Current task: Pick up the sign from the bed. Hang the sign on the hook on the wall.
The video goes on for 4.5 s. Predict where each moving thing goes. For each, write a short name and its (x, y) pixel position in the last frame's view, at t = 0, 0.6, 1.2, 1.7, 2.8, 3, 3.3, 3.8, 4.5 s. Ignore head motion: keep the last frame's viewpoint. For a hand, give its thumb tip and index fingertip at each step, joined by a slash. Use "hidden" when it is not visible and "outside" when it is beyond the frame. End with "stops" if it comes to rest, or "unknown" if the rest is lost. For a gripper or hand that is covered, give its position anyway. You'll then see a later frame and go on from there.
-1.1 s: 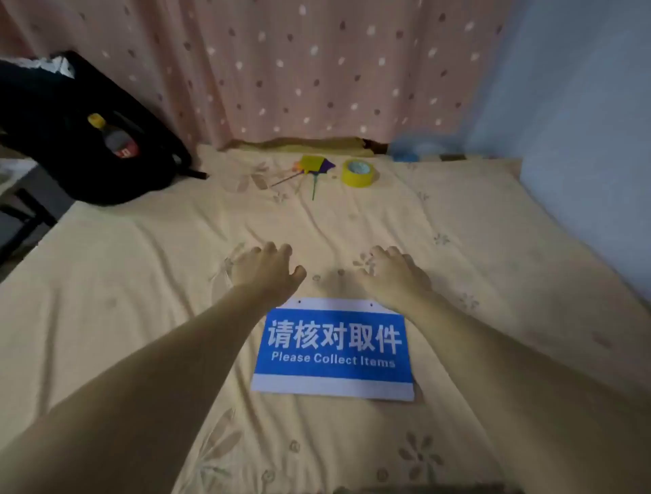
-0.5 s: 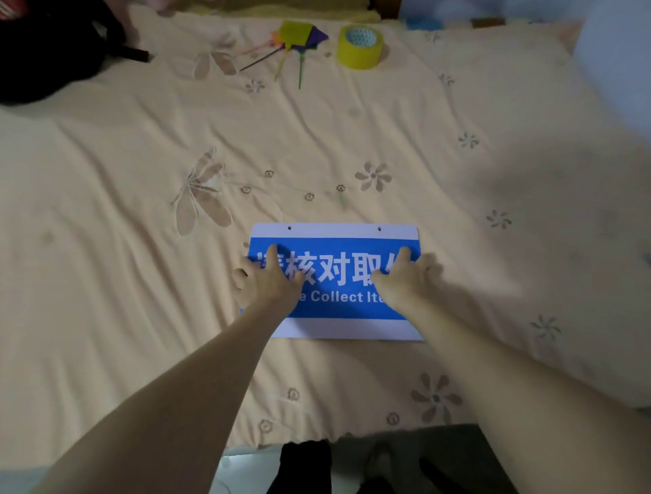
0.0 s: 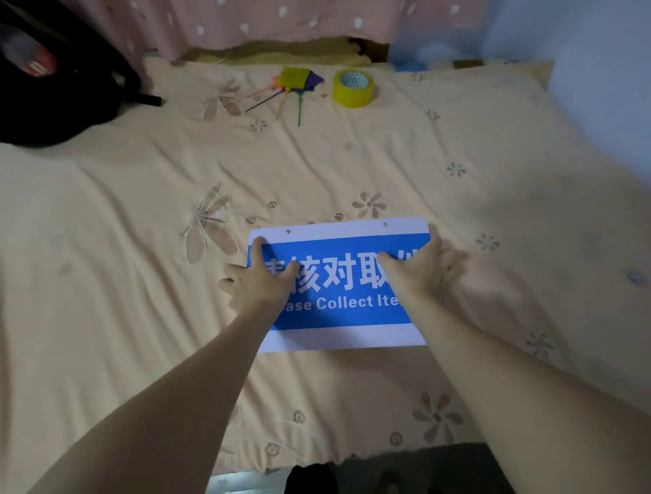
blue and white sign: (339, 283) outside hidden hidden hidden hidden hidden hidden hidden
left hand: (294, 259)/(264, 242) (553, 58)/outside unknown
right hand: (385, 253)/(429, 239) outside unknown

